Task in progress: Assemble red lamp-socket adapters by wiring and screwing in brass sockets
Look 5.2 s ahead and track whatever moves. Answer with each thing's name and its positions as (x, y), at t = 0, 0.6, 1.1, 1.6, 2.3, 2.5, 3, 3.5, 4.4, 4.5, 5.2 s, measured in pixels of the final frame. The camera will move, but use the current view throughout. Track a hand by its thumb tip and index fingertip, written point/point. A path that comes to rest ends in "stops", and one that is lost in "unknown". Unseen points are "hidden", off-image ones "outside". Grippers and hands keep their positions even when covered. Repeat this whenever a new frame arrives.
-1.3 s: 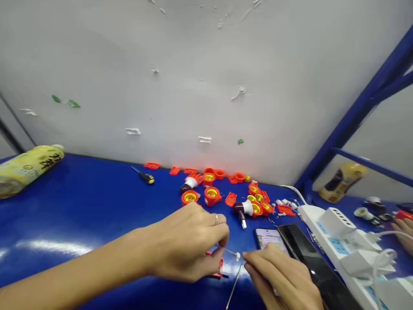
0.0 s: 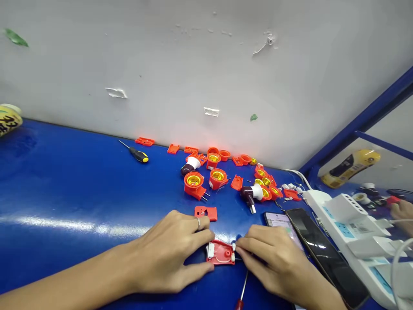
red plug housing base: (221, 253) (221, 253) (223, 255) (224, 256) (225, 258) (226, 258) (226, 254) (225, 255) (235, 264) stops
wired metal prong with white holder: (234, 246) (233, 246) (235, 250) (235, 252) (234, 252) (234, 252) (233, 251) (235, 250) (237, 254) stops
left hand: (206, 259)/(209, 249) (208, 260)/(211, 248) (209, 259)/(211, 248) (210, 264)/(212, 248) (211, 268)/(199, 259) (211, 271)/(201, 258) (211, 268)/(204, 252) (210, 266)/(205, 253) (227, 264)/(229, 260) (227, 264)/(224, 262) (229, 264)/(235, 263)
right hand: (243, 244)/(238, 251) (243, 247)/(234, 252) (244, 249)/(239, 256) (244, 253)/(243, 264) (249, 265)/(250, 275) (247, 267)/(253, 285) (247, 242)/(240, 247) (248, 262)/(245, 261) (244, 269)/(238, 267) (244, 268)/(239, 268) (249, 262)/(245, 261)

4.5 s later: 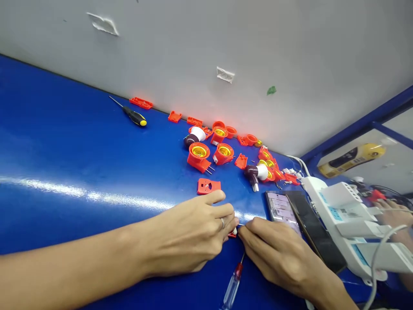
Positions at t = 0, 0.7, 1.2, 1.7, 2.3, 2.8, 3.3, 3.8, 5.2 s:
red plug housing base: (232, 233) (233, 233) (233, 233) (234, 234) (229, 231) (228, 232) (227, 230) (229, 233) (224, 224)
left hand: (227, 233)/(223, 232) (230, 234)/(234, 233) (234, 231)/(236, 232) (230, 231)/(238, 230) (228, 236)/(235, 240) (231, 239)/(228, 241) (230, 237)/(232, 239) (230, 241)/(229, 241) (225, 227)/(242, 224)
right hand: (245, 238)/(238, 237) (251, 233)/(246, 232) (251, 227)/(246, 224) (249, 226)/(242, 232) (249, 236)/(242, 238) (249, 245)/(236, 237) (247, 241)/(239, 244) (242, 240)/(240, 250) (347, 209)/(333, 210)

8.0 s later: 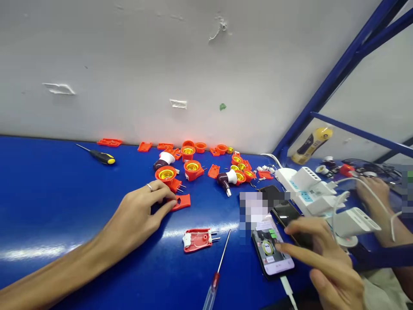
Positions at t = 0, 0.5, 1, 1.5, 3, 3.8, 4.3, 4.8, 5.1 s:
red plug housing base: (197, 240) (197, 240) (204, 244) (207, 242) (206, 241) (198, 247) (199, 234) (200, 240) (198, 242)
red plug cover plate: (181, 202) (198, 222) (202, 237) (205, 234) (205, 234) (197, 239) (199, 228) (200, 233) (198, 236)
left hand: (179, 198)/(175, 204) (182, 218)/(188, 225) (193, 231)/(198, 241) (197, 229)/(202, 238) (199, 229)/(201, 240) (189, 240)/(192, 233) (188, 236)/(197, 215) (188, 246)/(196, 223) (188, 253)/(191, 236)
right hand: (312, 264)/(280, 245) (305, 286)/(283, 265) (306, 290)/(285, 267) (305, 294)/(285, 266) (301, 281)/(284, 265) unknown

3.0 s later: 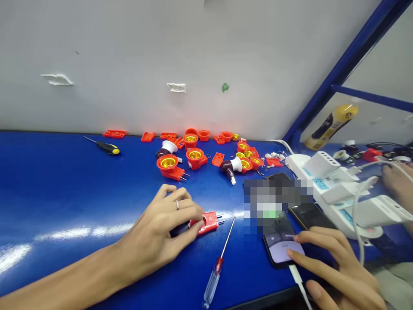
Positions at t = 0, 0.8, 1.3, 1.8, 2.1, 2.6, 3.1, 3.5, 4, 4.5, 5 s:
red plug housing base: (206, 228) (197, 234) (200, 221) (201, 227) (199, 229) (196, 231) (194, 231) (200, 229) (199, 228) (183, 234) hidden
red plug cover plate: (205, 221) (196, 227) (200, 216) (200, 221) (198, 224) (195, 225) (194, 227) (199, 224) (198, 223) (183, 229) hidden
red lamp socket with brass insert: (243, 146) (243, 146) (243, 146) (243, 146) (243, 146) (243, 146) (243, 146) (243, 146) (242, 146) (198, 207) (192, 217)
left hand: (199, 216)/(202, 227) (188, 227)/(192, 220) (189, 222)/(197, 203) (189, 233)/(197, 211) (189, 239)/(192, 222) (192, 234)/(186, 228) (193, 235)/(186, 229) (193, 238)/(187, 228) (190, 236)/(184, 229) (186, 243)/(189, 204) (180, 259)/(174, 217)

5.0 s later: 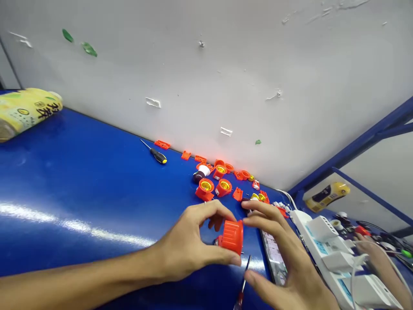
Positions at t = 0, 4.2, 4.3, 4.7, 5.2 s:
red lamp socket with brass insert: (231, 238) hidden hidden (237, 251) (238, 250)
right hand: (247, 260)/(244, 224) (273, 215)/(276, 212) (272, 215)/(275, 211) (282, 215)/(284, 225) (250, 237)/(250, 252)

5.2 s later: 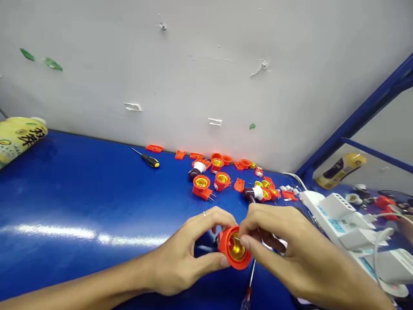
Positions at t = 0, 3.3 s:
red lamp socket with brass insert: (236, 247) (216, 218)
screwdriver with clear and red handle: (248, 293) (295, 271)
left hand: (236, 258)/(238, 237) (229, 247)/(232, 261)
right hand: (246, 233)/(247, 249) (321, 287)/(327, 270)

